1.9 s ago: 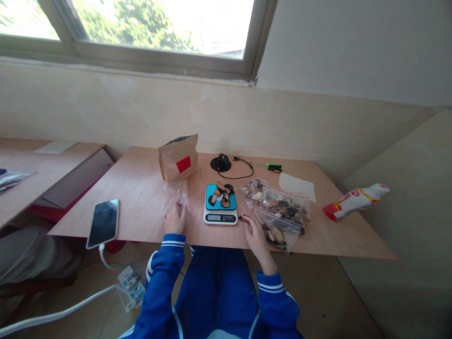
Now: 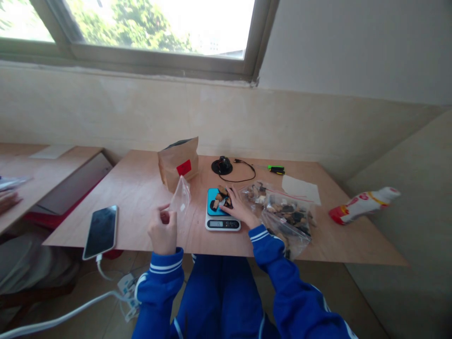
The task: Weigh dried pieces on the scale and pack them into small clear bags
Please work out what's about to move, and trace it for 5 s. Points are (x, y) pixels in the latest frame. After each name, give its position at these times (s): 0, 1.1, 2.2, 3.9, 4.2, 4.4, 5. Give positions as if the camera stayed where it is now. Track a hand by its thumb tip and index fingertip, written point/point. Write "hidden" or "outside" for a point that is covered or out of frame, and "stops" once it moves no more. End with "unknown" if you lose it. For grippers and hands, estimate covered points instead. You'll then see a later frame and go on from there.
small clear zip bag: (180, 197) (198, 191) (182, 201) (189, 203) (189, 203) (196, 203) (224, 209)
bunch of dried slices: (222, 199) (207, 189) (182, 206) (187, 207) (188, 207) (196, 208) (223, 219)
left hand: (172, 212)/(169, 207) (193, 192)/(193, 197) (174, 199)/(172, 206) (179, 201)/(180, 207) (180, 201)/(181, 208) (188, 202)/(189, 209) (206, 217)/(217, 211)
right hand: (221, 206)/(226, 188) (207, 181)/(203, 180) (214, 204)/(213, 200) (221, 199)/(219, 195) (225, 198)/(225, 200) (213, 194)/(210, 192) (228, 221)/(224, 208)

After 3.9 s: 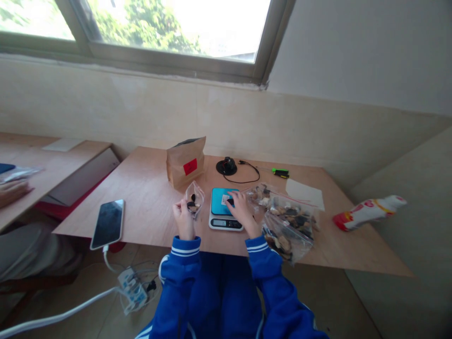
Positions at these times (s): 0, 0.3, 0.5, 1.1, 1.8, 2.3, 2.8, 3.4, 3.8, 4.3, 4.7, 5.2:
small clear zip bag: (194, 201) (194, 201) (202, 201) (230, 208) (233, 233) (229, 241) (227, 233) (222, 234) (222, 234) (219, 229) (220, 223) (220, 224)
bunch of dried slices: (192, 204) (193, 204) (201, 206) (228, 219) (232, 237) (229, 241) (228, 235) (224, 240) (223, 240) (221, 235) (220, 230) (220, 227)
left hand: (184, 197)/(186, 204) (186, 198)/(186, 204) (194, 199)/(194, 206) (212, 214)/(222, 209) (208, 218)/(209, 213) (203, 222)/(201, 221) (212, 219)/(210, 220) (217, 222)/(218, 218) (218, 223)/(219, 220) (212, 219)/(210, 215) (213, 213)/(213, 210) (210, 217)/(210, 212)
right hand: (225, 198)/(224, 194) (229, 198)/(228, 200) (218, 192)/(215, 190) (233, 219)/(229, 207) (258, 225)/(251, 223) (260, 231)/(249, 228) (253, 221)/(257, 205) (224, 221)/(225, 222) (225, 218)/(224, 223) (220, 217)/(218, 220) (220, 211)/(217, 212) (225, 213)/(218, 216)

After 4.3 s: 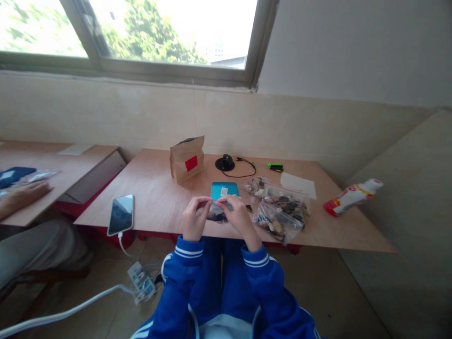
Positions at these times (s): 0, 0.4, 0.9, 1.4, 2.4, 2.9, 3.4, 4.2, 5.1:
small clear zip bag: (218, 211) (218, 206) (218, 208) (214, 213) (230, 220) (233, 221) (258, 209) (285, 196) (285, 196)
bunch of dried slices: (219, 216) (218, 211) (219, 211) (214, 216) (235, 222) (236, 224) (260, 210) (285, 196) (285, 196)
single dark dried slice: (248, 208) (248, 208) (248, 208) (248, 208) (248, 208) (248, 208) (248, 208) (240, 186) (223, 184)
brown paper pouch with red label: (187, 159) (187, 159) (187, 159) (187, 159) (187, 159) (187, 159) (187, 159) (187, 159) (189, 174)
left hand: (211, 203)/(210, 201) (212, 197)/(212, 197) (210, 202)/(209, 199) (211, 204)/(210, 204) (197, 203)/(211, 202) (213, 199)/(221, 204) (190, 194)/(203, 200) (174, 157)/(182, 155) (186, 173)/(190, 172)
right hand: (218, 202)/(216, 205) (218, 197)/(216, 198) (223, 200)/(217, 203) (218, 203)/(210, 203) (249, 204)/(240, 207) (252, 207)/(246, 211) unknown

